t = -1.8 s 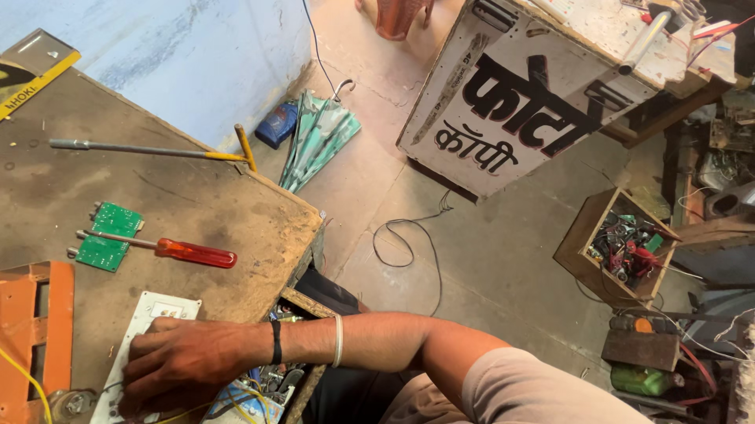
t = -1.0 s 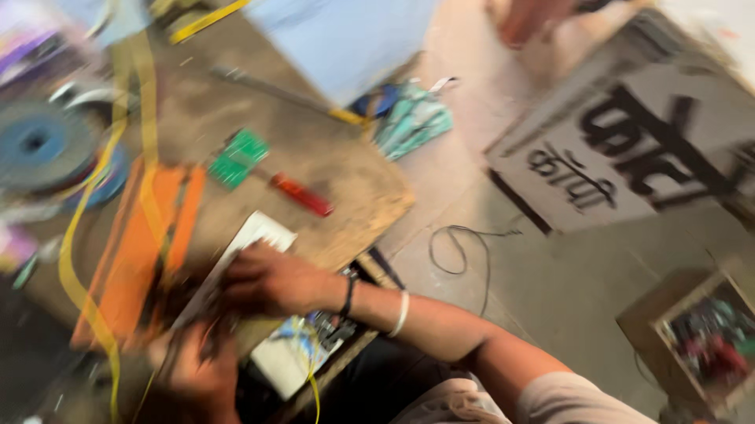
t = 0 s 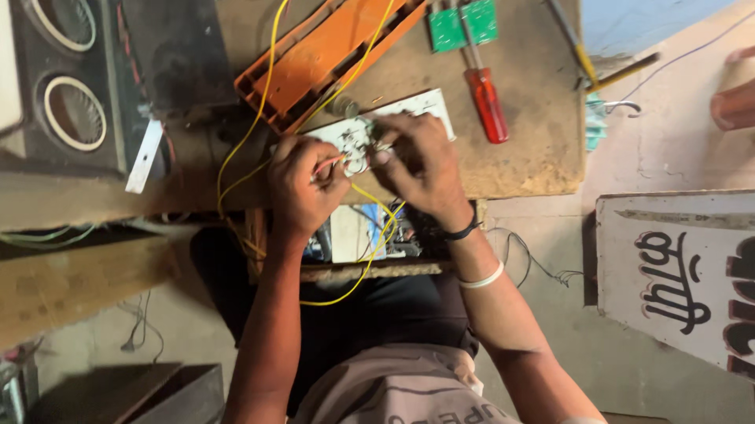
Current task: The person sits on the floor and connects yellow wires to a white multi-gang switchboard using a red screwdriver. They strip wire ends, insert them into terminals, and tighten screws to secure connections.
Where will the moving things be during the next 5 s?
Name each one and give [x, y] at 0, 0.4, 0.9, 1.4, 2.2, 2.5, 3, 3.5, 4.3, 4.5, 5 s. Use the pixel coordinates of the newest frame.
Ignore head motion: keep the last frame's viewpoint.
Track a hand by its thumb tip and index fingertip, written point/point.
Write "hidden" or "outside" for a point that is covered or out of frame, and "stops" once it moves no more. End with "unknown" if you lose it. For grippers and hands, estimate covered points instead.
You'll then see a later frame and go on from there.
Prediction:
red-handled screwdriver: [479, 80] [479, 80] [479, 80] [479, 80] [484, 82] [506, 120] [514, 148] [487, 124] [459, 114] [455, 114] [453, 114]
left hand: [337, 165]/[335, 158] [334, 155]/[328, 148] [336, 156]/[329, 148] [336, 157]/[329, 149] [359, 164]/[344, 156] [363, 169]/[349, 160] [351, 170]/[339, 170] [337, 165]/[349, 138] [337, 164]/[350, 147] stops
right hand: [381, 154]/[385, 123] [438, 163]/[439, 160] [408, 229]/[406, 208] [401, 227]/[403, 213] [480, 128]/[506, 97] [542, 136]/[555, 120] [579, 157]/[589, 133] [550, 117]/[585, 83] [498, 100]/[530, 64] [497, 102]/[530, 66] [482, 95]/[514, 63]

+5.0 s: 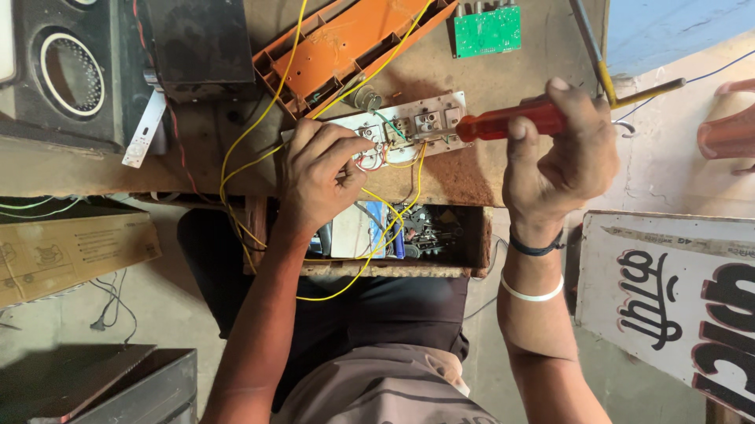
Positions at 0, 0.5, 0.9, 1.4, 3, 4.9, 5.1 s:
red-handled screwdriver: [484, 126] [447, 110] [441, 121] [451, 118] [431, 167] hidden hidden
white switchboard: [381, 134] [383, 135] [380, 135] [381, 138] [377, 136] hidden [392, 123]
yellow wire: [398, 217] [400, 217] [396, 218] [396, 221] [393, 219] hidden [375, 215]
right hand: [517, 110]/[556, 82] [451, 119]/[464, 68] [447, 124]/[471, 83] [450, 116]/[486, 88] [437, 174]/[476, 145] unknown

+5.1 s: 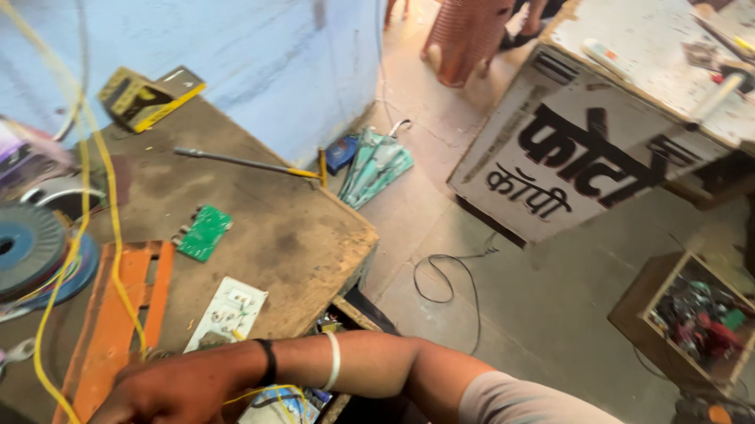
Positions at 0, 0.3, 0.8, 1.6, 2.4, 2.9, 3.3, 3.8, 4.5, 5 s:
red-handled screwdriver: hidden hidden hidden [239, 304] [233, 302] [226, 310] [188, 338] [176, 352] [254, 270] [256, 263]
white switchboard: [222, 324] [221, 331] [225, 325] [201, 356] [201, 357] [199, 359] [199, 359] [198, 363] [200, 355] [202, 354]
yellow wire: [281, 389] [252, 346] [290, 389] [274, 384] stops
left hand: [196, 382]/[173, 374] [199, 388]/[173, 383] [206, 386]/[178, 382] [206, 387]/[193, 372] stops
right hand: outside outside outside [240, 310]/[238, 249] [242, 298]/[258, 238] [231, 309]/[233, 262] [200, 338]/[175, 302] [188, 339]/[171, 314] [275, 244]/[284, 207] [270, 243]/[283, 212]

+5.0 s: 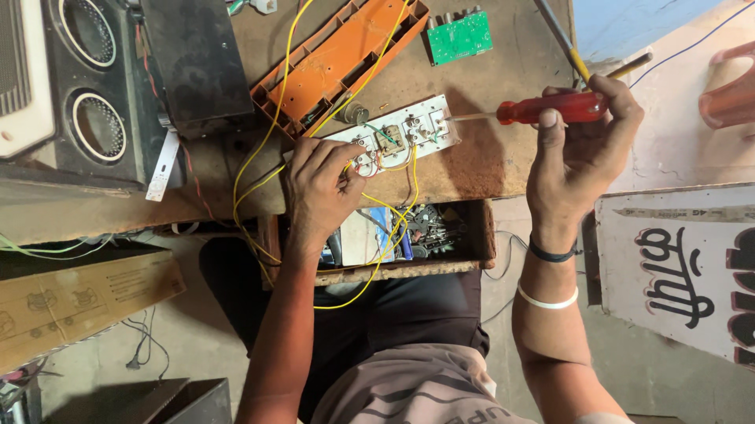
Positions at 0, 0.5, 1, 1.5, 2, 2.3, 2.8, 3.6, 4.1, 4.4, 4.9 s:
red-handled screwdriver: [525, 112] [521, 83] [481, 98] stops
white switchboard: [377, 140] [378, 142] [379, 142] [369, 147] [362, 144] [347, 142] [347, 144] [361, 148] [360, 144] [363, 146] [385, 159]
yellow wire: [401, 218] [401, 218] [407, 218] [421, 221] [412, 224] [395, 219] [392, 218] [415, 220] [412, 221] [415, 222] [429, 236]
thin black wire: hidden hidden hidden hidden hidden hidden hidden hidden [480, 237] [509, 251] [450, 187]
left hand: [348, 168]/[359, 150] [350, 167]/[359, 149] [354, 169]/[357, 152] [344, 168]/[348, 156] [339, 165]/[343, 156] [347, 155]/[346, 135] [337, 157]/[335, 139] [343, 164]/[344, 157] [340, 165]/[341, 157] [345, 165]/[343, 158] [359, 176]/[366, 167]
right hand: [549, 105]/[595, 88] [538, 96]/[570, 100] [536, 113]/[547, 118] [503, 226]/[493, 211] [468, 156]/[469, 133] [469, 146]/[473, 124] [465, 146]/[464, 129] [478, 186]/[473, 189] [481, 238]/[473, 251] [523, 275]/[512, 263] [466, 200]/[456, 199]

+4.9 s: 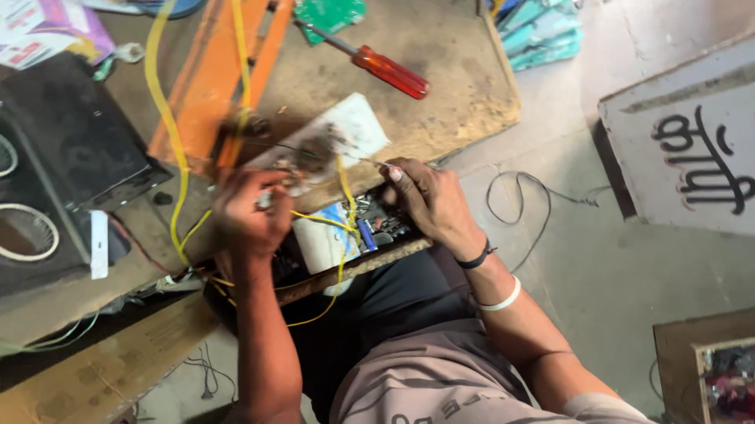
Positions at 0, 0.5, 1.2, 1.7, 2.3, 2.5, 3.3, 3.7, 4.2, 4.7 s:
white switchboard: [307, 155] [338, 138] stops
yellow wire: [347, 228] [341, 223] [321, 232] stops
thin black wire: [375, 163] [381, 153] [377, 193] [389, 190] [377, 177] [386, 173] [383, 170] [385, 178] [386, 177] [385, 184]
left hand: [279, 185]/[280, 174] [312, 166]/[310, 152] [373, 211]/[364, 201] [366, 215]/[355, 208] [372, 194]/[361, 179] [387, 180]/[374, 161] [386, 182]/[377, 174] [381, 180]/[369, 174] [381, 183]/[369, 173] [381, 184]/[368, 180]
right hand: [394, 172]/[389, 172] [388, 160]/[387, 156] [386, 189]/[382, 180] [427, 146]/[411, 141] [385, 175]/[381, 162] [390, 180]/[386, 161] [416, 187]/[384, 162] [393, 181]/[387, 164] [393, 179]/[394, 171] [388, 184]/[391, 178]

